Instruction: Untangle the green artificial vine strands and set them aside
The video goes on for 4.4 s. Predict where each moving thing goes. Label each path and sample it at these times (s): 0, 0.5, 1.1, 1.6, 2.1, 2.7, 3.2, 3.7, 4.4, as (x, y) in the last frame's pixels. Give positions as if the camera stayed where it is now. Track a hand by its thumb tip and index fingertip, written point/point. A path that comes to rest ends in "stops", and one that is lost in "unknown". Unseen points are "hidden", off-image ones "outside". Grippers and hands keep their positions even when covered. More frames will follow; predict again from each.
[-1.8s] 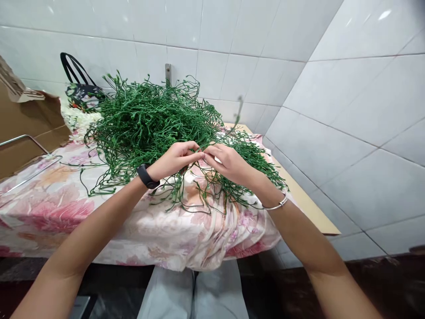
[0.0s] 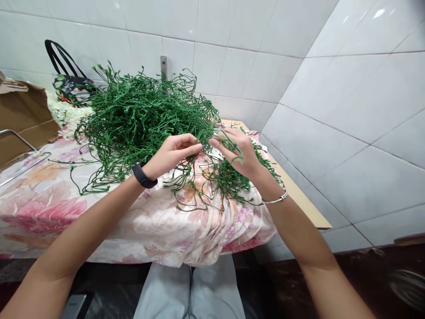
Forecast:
green artificial vine strand: (203, 149) (193, 142) (204, 151) (201, 150) (203, 154) (68, 79) (157, 94) (207, 143) (204, 149)
left hand: (202, 147)/(200, 152) (194, 136)/(192, 139) (203, 150)/(201, 148) (203, 148)/(198, 156) (202, 148)/(197, 157) (87, 93)/(93, 99) (171, 114)/(175, 122) (212, 134)/(212, 138) (209, 142)/(202, 147)
right hand: (213, 141)/(215, 147) (226, 130)/(223, 130) (205, 149)/(209, 150) (206, 152)/(205, 153) (203, 150)/(207, 155) (267, 115)/(261, 125) (245, 137)/(244, 133) (249, 117)/(239, 123) (218, 141)/(214, 145)

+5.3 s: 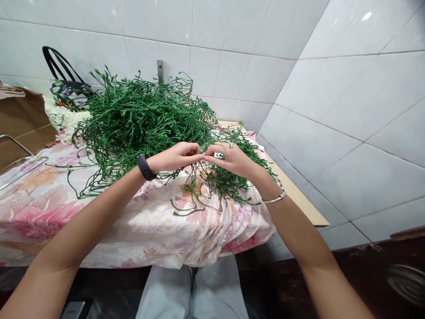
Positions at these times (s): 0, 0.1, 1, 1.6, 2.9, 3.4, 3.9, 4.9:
green artificial vine strand: (201, 158) (202, 156) (204, 151) (202, 151) (201, 147) (219, 158) (212, 164) (188, 136)
left hand: (207, 157)/(196, 161) (206, 157)/(195, 161) (203, 153)/(196, 154) (201, 153)/(195, 154) (206, 150)/(204, 148) (210, 156)/(208, 156) (208, 159)/(205, 161) (199, 139)/(201, 139)
right hand: (206, 157)/(207, 160) (205, 158)/(208, 160) (205, 152)/(211, 158) (204, 152)/(208, 157) (207, 160)/(209, 154) (212, 161)/(212, 161) (210, 163)/(216, 166) (237, 136)/(242, 134)

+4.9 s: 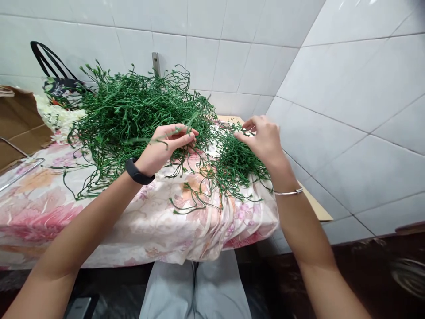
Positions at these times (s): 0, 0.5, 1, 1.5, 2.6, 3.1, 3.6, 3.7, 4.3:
green artificial vine strand: (186, 133) (209, 152) (212, 143) (192, 129) (205, 157) (205, 155) (200, 149) (199, 147) (203, 139)
left hand: (197, 136)/(199, 135) (209, 151)/(205, 151) (203, 141)/(200, 149) (197, 131)/(198, 134) (209, 160)/(207, 154) (207, 157)/(200, 159) (204, 144)/(199, 147) (205, 143)/(199, 147) (208, 151)/(203, 152)
right hand: (237, 131)/(243, 129) (208, 155)/(214, 159) unknown

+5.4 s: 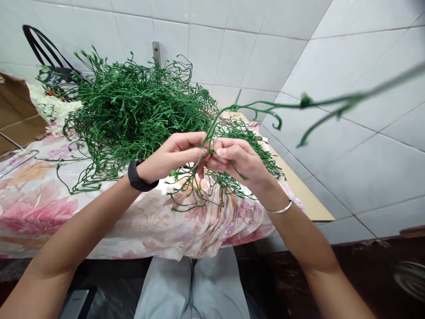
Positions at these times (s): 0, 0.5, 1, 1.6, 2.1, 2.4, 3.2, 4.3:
green artificial vine strand: (212, 133) (212, 132) (210, 141) (194, 123) (196, 128) (205, 136) (208, 144) (194, 144)
left hand: (209, 152)/(209, 160) (212, 152)/(210, 157) (204, 156)/(206, 160) (203, 138)/(204, 139) (205, 139)/(208, 135) (207, 139)/(207, 138) (206, 140)/(207, 144) (207, 144)/(201, 151)
right hand: (216, 151)/(225, 159) (215, 147)/(224, 156) (209, 154)/(221, 162) (241, 126)/(244, 133) (218, 131)/(217, 132) (198, 148)/(207, 156) (199, 148)/(200, 159) (213, 152)/(233, 165)

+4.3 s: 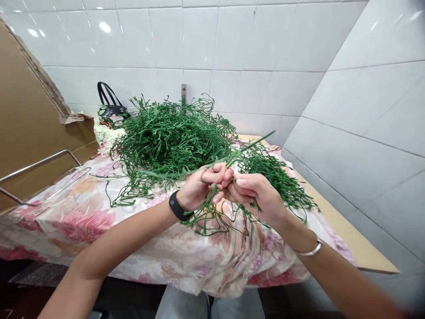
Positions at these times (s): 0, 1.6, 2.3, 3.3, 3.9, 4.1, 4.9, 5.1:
green artificial vine strand: (219, 173) (222, 144) (225, 162) (226, 172) (221, 173) (224, 173) (227, 179) (226, 175)
left hand: (231, 174)/(226, 179) (228, 135)/(232, 140) (229, 157)/(234, 153) (231, 172)/(229, 171) (229, 172)/(225, 169) (229, 172)/(230, 166) (232, 180)/(227, 187) (234, 171)/(228, 182)

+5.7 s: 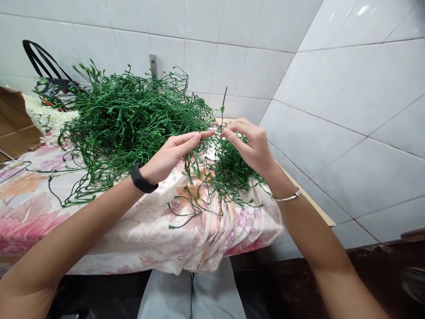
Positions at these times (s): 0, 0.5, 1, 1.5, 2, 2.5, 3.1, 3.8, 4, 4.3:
green artificial vine strand: (203, 144) (202, 149) (204, 153) (204, 154) (206, 153) (202, 155) (195, 164) (184, 131) (170, 99) (180, 109)
left hand: (203, 135)/(217, 133) (206, 141)/(216, 141) (207, 151)/(204, 154) (208, 153)/(207, 156) (206, 153)/(206, 153) (201, 159)/(194, 167) (197, 164)/(187, 170) (190, 124)/(197, 131) (175, 105)/(185, 110) (187, 119)/(196, 118)
right hand: (224, 134)/(220, 137) (211, 148)/(212, 154) (200, 165)/(206, 155) (201, 161)/(200, 160) (200, 160)/(203, 156) (200, 161)/(204, 167) (204, 168)/(216, 176) (232, 131)/(229, 134) (231, 135)/(229, 130) (223, 134)/(216, 138)

